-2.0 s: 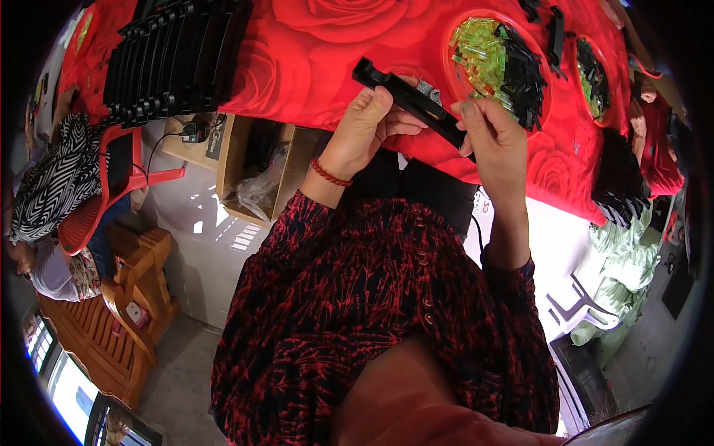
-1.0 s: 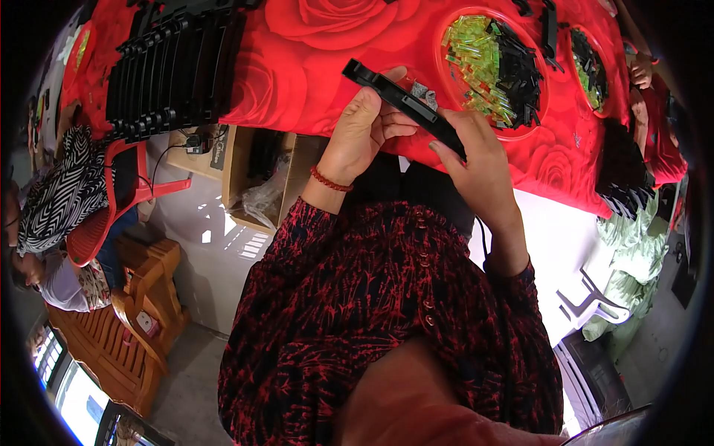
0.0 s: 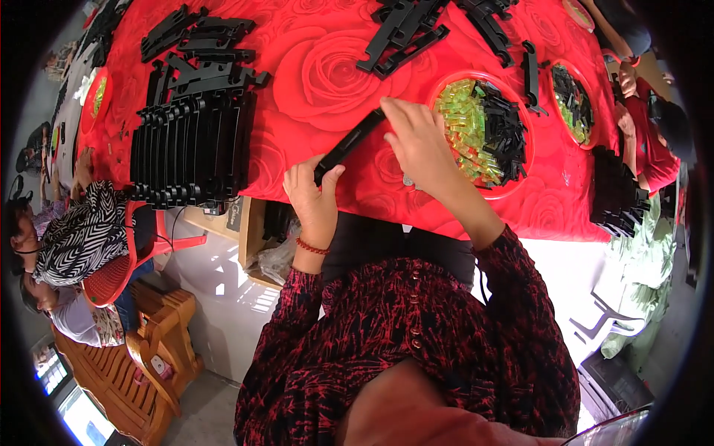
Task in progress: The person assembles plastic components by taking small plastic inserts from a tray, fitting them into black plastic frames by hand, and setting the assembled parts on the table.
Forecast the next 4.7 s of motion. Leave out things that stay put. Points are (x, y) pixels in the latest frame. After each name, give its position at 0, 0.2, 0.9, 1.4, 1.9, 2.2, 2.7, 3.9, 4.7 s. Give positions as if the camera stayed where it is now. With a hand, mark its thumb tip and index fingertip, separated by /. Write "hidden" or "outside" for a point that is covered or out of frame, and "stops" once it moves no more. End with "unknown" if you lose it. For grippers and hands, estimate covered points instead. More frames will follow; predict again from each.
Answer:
black plastic frame: (350, 143) (350, 129) (351, 121) (345, 116) (340, 126) stops
black plastic frame: (413, 51) (413, 51) (413, 51) (403, 93) (416, 146) (420, 163) (445, 166) (404, 157) (407, 158)
left hand: (342, 169)/(325, 158) (340, 158)/(321, 150) (352, 155)/(333, 155) (352, 154)/(333, 146) (388, 149)/(401, 144) (396, 166)/(411, 162) (384, 158)/(425, 155) (394, 139)/(422, 138) (395, 138)/(414, 146)
right hand: (391, 134)/(385, 103) (387, 96)/(393, 80) (385, 82)/(392, 77) (393, 142)/(397, 133) (394, 213)/(393, 198) (416, 211)/(421, 178) (455, 207)/(466, 183) (463, 136)/(466, 132) (448, 151)/(445, 143)

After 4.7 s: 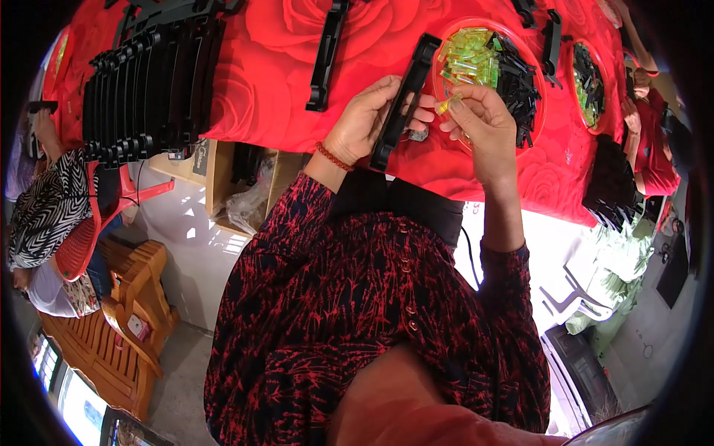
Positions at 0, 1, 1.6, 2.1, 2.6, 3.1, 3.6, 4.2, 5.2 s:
black plastic frame: (404, 103) (416, 109) (417, 110) (416, 109) (417, 105) (416, 103) (416, 101) (437, 131) (442, 127)
small yellow-green vial: (444, 106) (418, 109) (416, 114) (418, 113) (416, 106) (419, 101) (417, 102) (438, 131) (439, 136)
left hand: (392, 78)/(413, 90) (403, 85)/(425, 91) (409, 90)/(425, 90) (408, 89)/(424, 90) (403, 84)/(424, 90) (401, 84)/(422, 88) (403, 83)/(422, 89) (423, 102)/(445, 116) (438, 141)/(427, 133)
right hand: (456, 103)/(452, 92) (429, 102)/(433, 96) (424, 106)/(430, 102) (427, 111)/(433, 105) (427, 132)/(423, 110) (413, 132)/(418, 113) (411, 129)/(412, 114) (491, 67)/(482, 60) (483, 75)/(464, 61)

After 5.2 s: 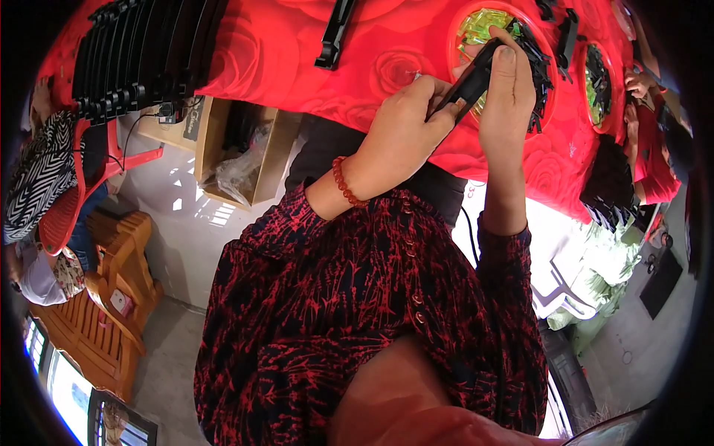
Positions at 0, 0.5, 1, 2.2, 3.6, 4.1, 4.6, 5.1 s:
black plastic frame: (461, 96) (455, 100) (451, 98) (451, 111) (429, 57) (425, 59) (440, 63) (407, 66)
small yellow-green vial: (457, 105) (453, 107) (449, 106) (451, 113) (424, 55) (422, 55) (437, 59) (404, 65)
left hand: (456, 110)/(443, 101) (456, 107)/(449, 113) (449, 106)/(435, 102) (439, 123)/(426, 122) (425, 63)/(428, 71) (422, 64)/(416, 67) (408, 38)/(444, 54) (386, 36)/(433, 44)
right hand: (509, 49)/(489, 35) (503, 49)/(481, 38) (502, 53)/(479, 37) (495, 53)/(477, 46) (464, 119)/(457, 102) (434, 123)/(419, 104) (446, 116)/(427, 109) (438, 87)/(465, 58)

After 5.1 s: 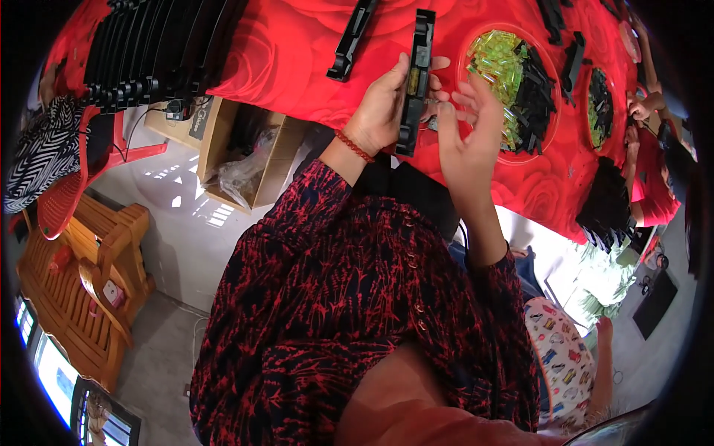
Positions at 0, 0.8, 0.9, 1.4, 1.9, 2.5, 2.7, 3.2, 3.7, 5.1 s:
black plastic frame: (416, 83) (420, 80) (419, 80) (425, 86) (425, 92) (426, 99) (428, 102) (430, 110) (425, 110) (431, 107)
small yellow-green vial: (414, 81) hidden hidden hidden (422, 91) (425, 95) (427, 97) hidden hidden (436, 103)
left hand: (398, 52)/(443, 63) (398, 57)/(439, 61) (398, 58)/(440, 59) (411, 66)/(444, 69) (412, 56)/(452, 70) (419, 64)/(453, 85) (418, 64)/(452, 87) (424, 76)/(448, 94) (424, 75)/(445, 89) (391, 72)/(438, 88)
right hand: (445, 106)/(473, 79) (418, 82)/(442, 60) (419, 80)/(439, 60) (423, 81)/(434, 70) (442, 93)/(446, 72) (476, 108)/(485, 60) (464, 108)/(465, 57) (457, 110)/(440, 62) (445, 115)/(454, 64) (512, 98)/(490, 85)

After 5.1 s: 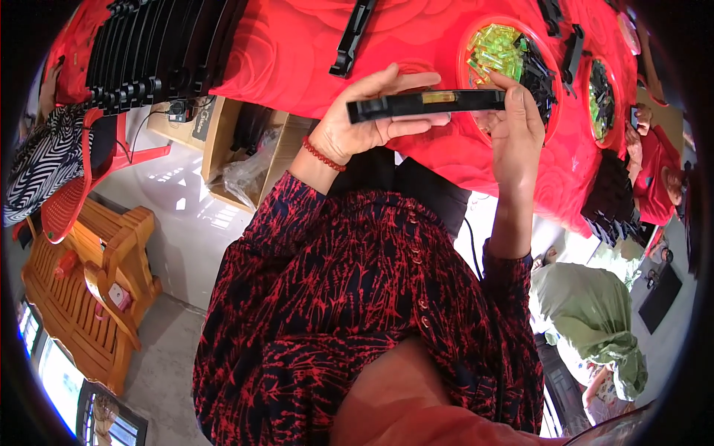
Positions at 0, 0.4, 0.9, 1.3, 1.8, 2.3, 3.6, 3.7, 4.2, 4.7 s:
black plastic frame: (433, 101) (435, 85) (422, 73) (418, 63) (417, 70) (413, 75) (408, 91) stops
small yellow-green vial: (438, 97) (449, 85) (425, 70) (422, 63) (421, 70) (414, 72) hidden hidden hidden hidden
left hand: (393, 67)/(439, 82) (415, 108)/(434, 81) (408, 78)/(428, 69) (422, 72)/(430, 69) (415, 77)/(414, 72) (414, 75)/(414, 76) (410, 92)/(414, 85) stops
right hand: (514, 90)/(491, 78) (517, 102)/(491, 85) (479, 119)/(471, 99) (429, 135)/(435, 107) (418, 141)/(429, 107) (408, 144)/(418, 117) (524, 110)/(531, 105) (522, 101)/(529, 96) (525, 92)/(530, 97) (536, 68)/(536, 55)

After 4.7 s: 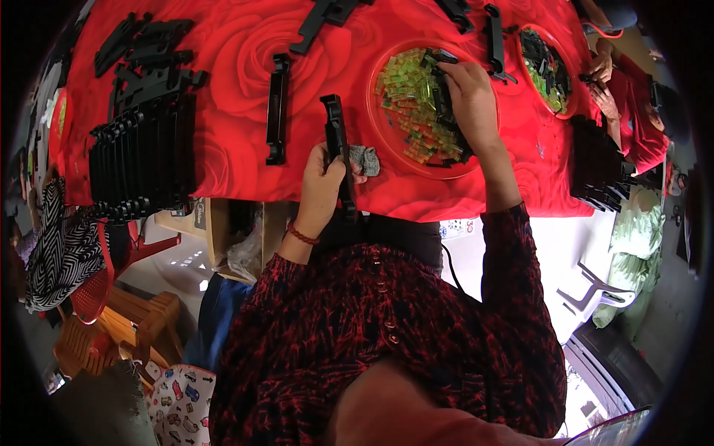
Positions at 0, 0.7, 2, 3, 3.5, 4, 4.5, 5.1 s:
black plastic frame: (278, 109) (278, 109) (278, 109) (278, 109) (278, 109) (285, 85) (300, 156) (310, 165)
black plastic frame: (338, 155) (342, 157) (344, 160) (373, 169) (366, 169) (241, 181) (273, 167) (282, 183)
small black plastic insert: hidden (456, 78) (375, 161) hidden hidden hidden hidden hidden
left hand: (341, 157)/(342, 147) (343, 158)/(346, 149) (346, 164)/(348, 157) (372, 192)/(366, 189) (359, 189)/(355, 175) (237, 180)/(244, 177) (267, 162)/(274, 161) (277, 179)/(285, 180)
right hand: (452, 77)/(447, 64) (468, 71)/(457, 68) (395, 176)/(386, 159) (397, 125)/(368, 122) (373, 122)/(351, 112) (270, 125)/(283, 72) (318, 177)/(301, 135) (326, 188)/(308, 146)

